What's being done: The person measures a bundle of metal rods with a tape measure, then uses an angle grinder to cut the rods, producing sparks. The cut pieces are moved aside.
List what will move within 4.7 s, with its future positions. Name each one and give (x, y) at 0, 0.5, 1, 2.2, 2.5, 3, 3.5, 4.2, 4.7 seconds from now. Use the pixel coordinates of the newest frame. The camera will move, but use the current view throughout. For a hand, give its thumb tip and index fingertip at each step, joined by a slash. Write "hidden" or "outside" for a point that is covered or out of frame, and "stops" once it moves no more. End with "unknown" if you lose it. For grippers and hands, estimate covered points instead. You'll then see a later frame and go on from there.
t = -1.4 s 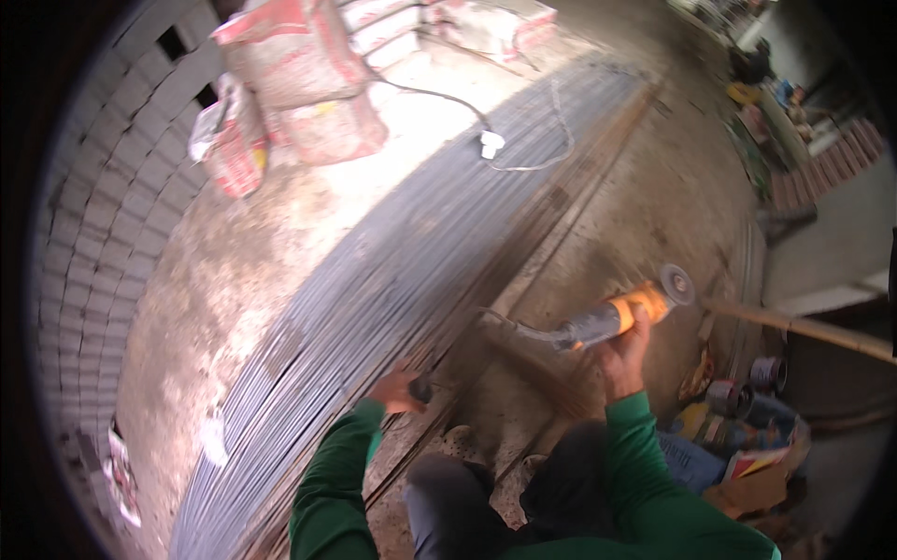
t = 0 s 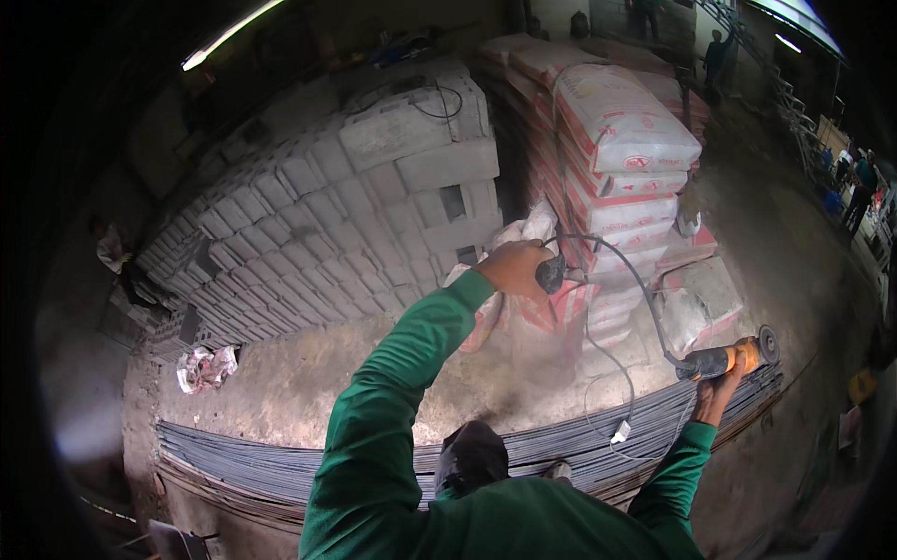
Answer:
orange and black angle grinder: (723, 360) (644, 160) (480, 53) (443, 67) (441, 66) (429, 60) stops
black tape measure: (551, 273) (480, 199) (364, 96) (368, 101) (370, 100) (371, 101) (387, 80) (372, 93) (362, 101)
black cutting disc: (406, 84) (406, 84) (406, 84) (406, 84) (406, 84) (407, 77) (436, 38) (302, 124) (316, 110)
left hand: (541, 300)/(551, 260) (472, 214)/(488, 193) (375, 95)/(368, 96) (381, 99)/(363, 106) (381, 100)/(365, 106) (383, 99)/(364, 106) (396, 81)/(380, 87) (391, 100)/(372, 101) (374, 99)/(353, 100)
right hand: (743, 351)/(738, 338) (664, 149)/(664, 150) (509, 53)/(513, 61) (467, 74)/(473, 80) (456, 71)/(471, 74) (423, 78)/(431, 75) (447, 20)/(449, 17) (318, 125)/(323, 121) (416, 49)/(427, 45)

